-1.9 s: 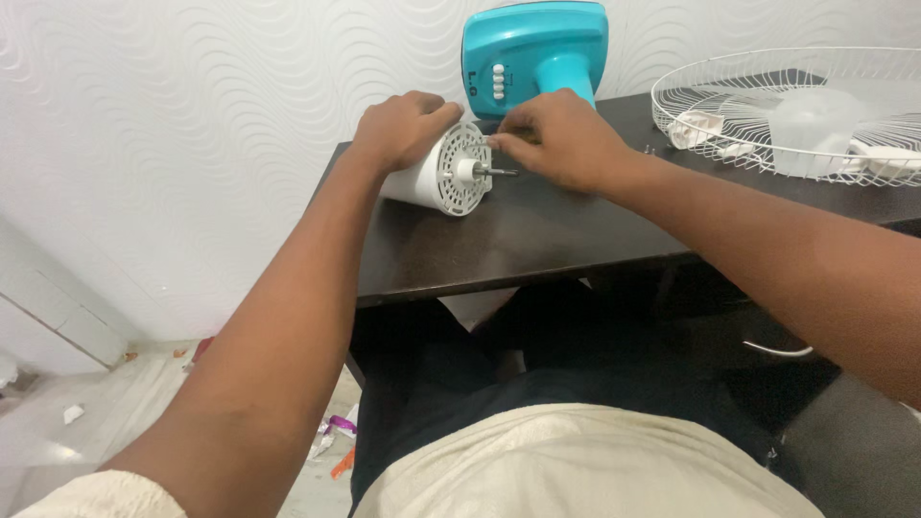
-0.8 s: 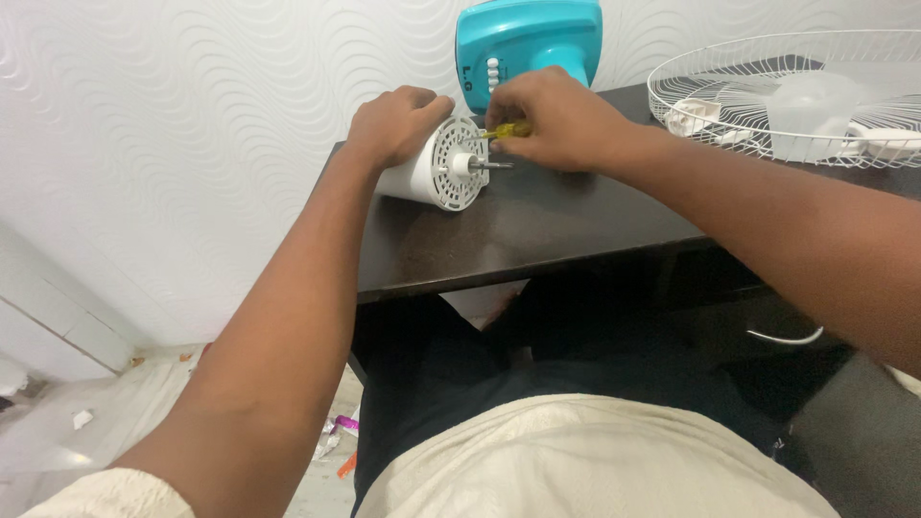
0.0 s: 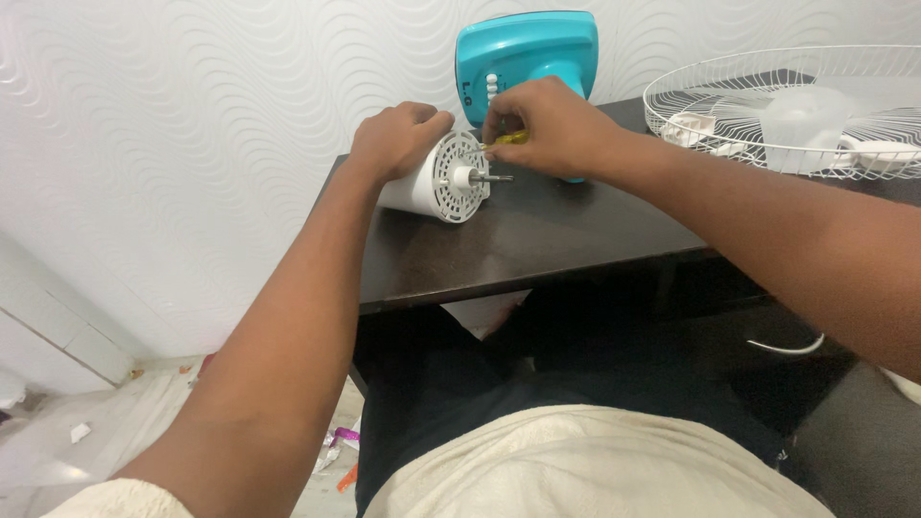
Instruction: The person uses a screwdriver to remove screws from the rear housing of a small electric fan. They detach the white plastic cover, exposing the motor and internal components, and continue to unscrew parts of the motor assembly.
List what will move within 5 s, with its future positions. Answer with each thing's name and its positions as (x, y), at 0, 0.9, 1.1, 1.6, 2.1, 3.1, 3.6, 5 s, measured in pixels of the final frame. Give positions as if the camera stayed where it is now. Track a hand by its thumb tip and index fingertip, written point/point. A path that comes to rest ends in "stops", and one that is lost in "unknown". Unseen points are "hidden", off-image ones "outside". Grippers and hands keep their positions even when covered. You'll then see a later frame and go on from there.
yellow-handled screwdriver: (507, 140) (505, 144) (506, 142) (506, 143) (505, 143) (512, 126) (487, 131) (640, 101)
small metal screw: hidden hidden hidden hidden hidden (463, 157) (462, 161) (628, 130)
right hand: (484, 153)/(489, 140) (493, 160)/(501, 142) (497, 151)/(511, 148) (494, 155)/(494, 139) (487, 156)/(493, 139) (499, 145)/(503, 129) (467, 160)/(475, 149) (639, 128)/(629, 123)

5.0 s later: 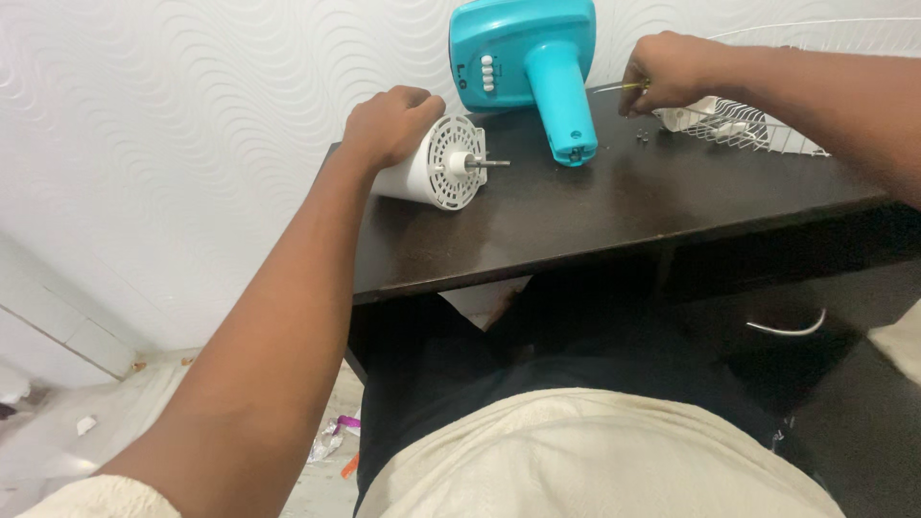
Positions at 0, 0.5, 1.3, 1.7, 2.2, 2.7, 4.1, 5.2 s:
yellow-handled screwdriver: (636, 85) (622, 100) (634, 34) (519, 147) (495, 161) (494, 160) (474, 162) (483, 156)
small metal screw: (625, 115) (634, 132) hidden hidden hidden hidden hidden hidden
left hand: (437, 106)/(432, 115) (436, 105)/(433, 115) (433, 103)/(428, 108) (450, 102)/(434, 117) (452, 120)/(440, 129) stops
right hand: (636, 113)/(626, 108) (638, 131)/(630, 124) (626, 39)/(625, 36) (506, 158)/(500, 148) (481, 170)/(483, 159) (479, 169)/(481, 161) (494, 173)/(468, 155) (482, 168)/(480, 151)

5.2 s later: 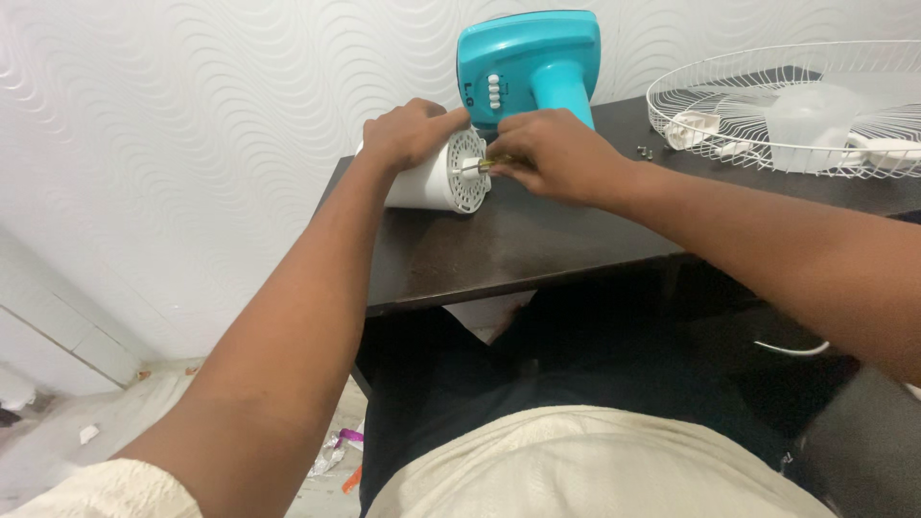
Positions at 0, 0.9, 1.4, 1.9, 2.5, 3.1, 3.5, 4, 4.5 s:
left hand: (466, 126)/(448, 137) (462, 107)/(442, 124) unknown
right hand: (491, 176)/(490, 159) (488, 167)/(508, 161) (495, 164)/(513, 159) (490, 168)/(501, 159) (484, 185)/(489, 173) (475, 180)/(482, 170) (479, 183)/(476, 170) (485, 180)/(484, 168) (481, 183)/(490, 172)

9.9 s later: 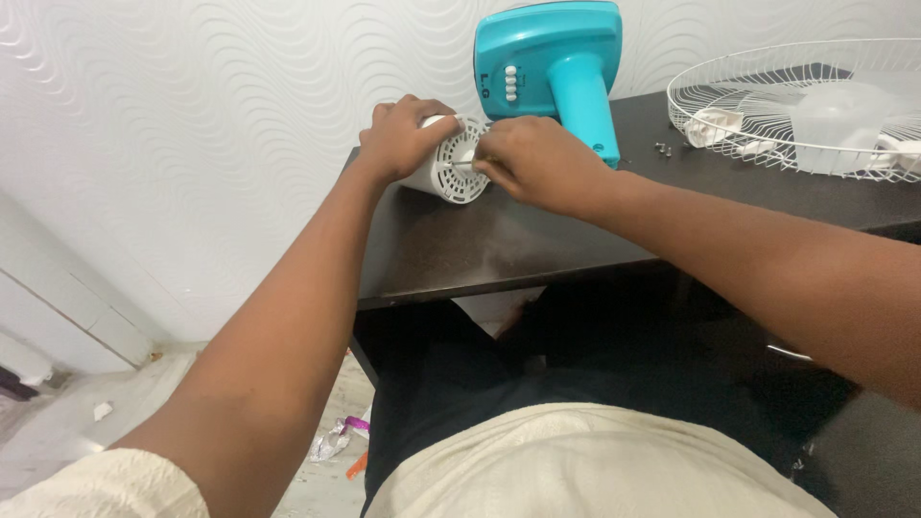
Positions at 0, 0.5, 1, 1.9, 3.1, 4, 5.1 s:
white fan motor housing: (436, 158) (439, 154) (445, 156) (445, 154) (443, 152) (446, 148) (450, 146)
yellow-handled screwdriver: (481, 161) (490, 172) (506, 167) (508, 173) (501, 164) (505, 166) (505, 145)
left hand: (458, 129)/(451, 120) (459, 127)/(453, 117) (454, 137)/(430, 112) (452, 140)/(428, 114) (454, 137)/(428, 114) (470, 160)/(423, 110) (466, 181)/(426, 110)
right hand: (477, 170)/(485, 164) (487, 183)/(504, 155) (506, 168)/(519, 172) (499, 177)/(513, 176) (504, 170)/(509, 155) (506, 177)/(507, 156) (503, 152)/(510, 138)

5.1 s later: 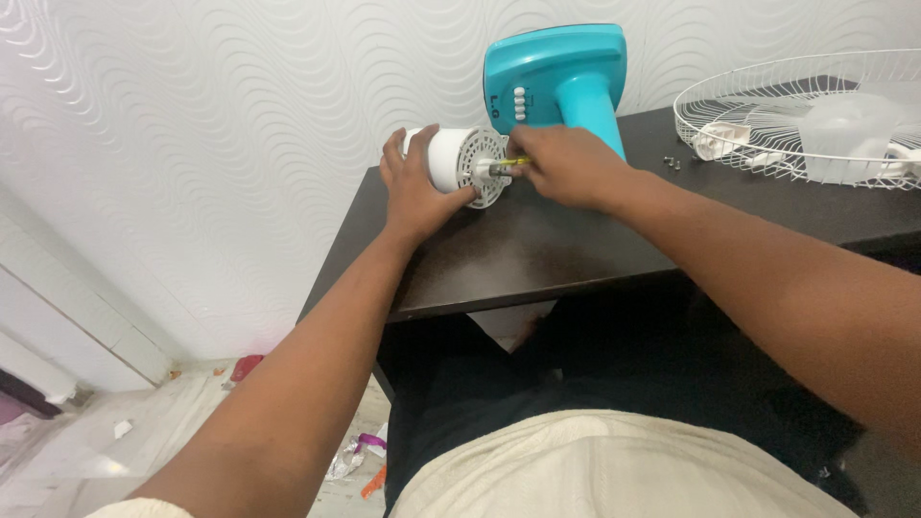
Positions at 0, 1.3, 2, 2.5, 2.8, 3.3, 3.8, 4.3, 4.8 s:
yellow-handled screwdriver: (511, 163) (481, 161) (488, 159) (512, 151) (520, 169) (510, 170) (508, 169) (507, 162) (507, 122)
right hand: (509, 169)/(516, 156) (478, 179)/(485, 163) (479, 180)/(486, 159) (509, 161)/(516, 132) (516, 173)/(512, 155) (511, 176)/(503, 165) (510, 178)/(498, 163) (501, 176)/(497, 160) (503, 137)/(500, 117)

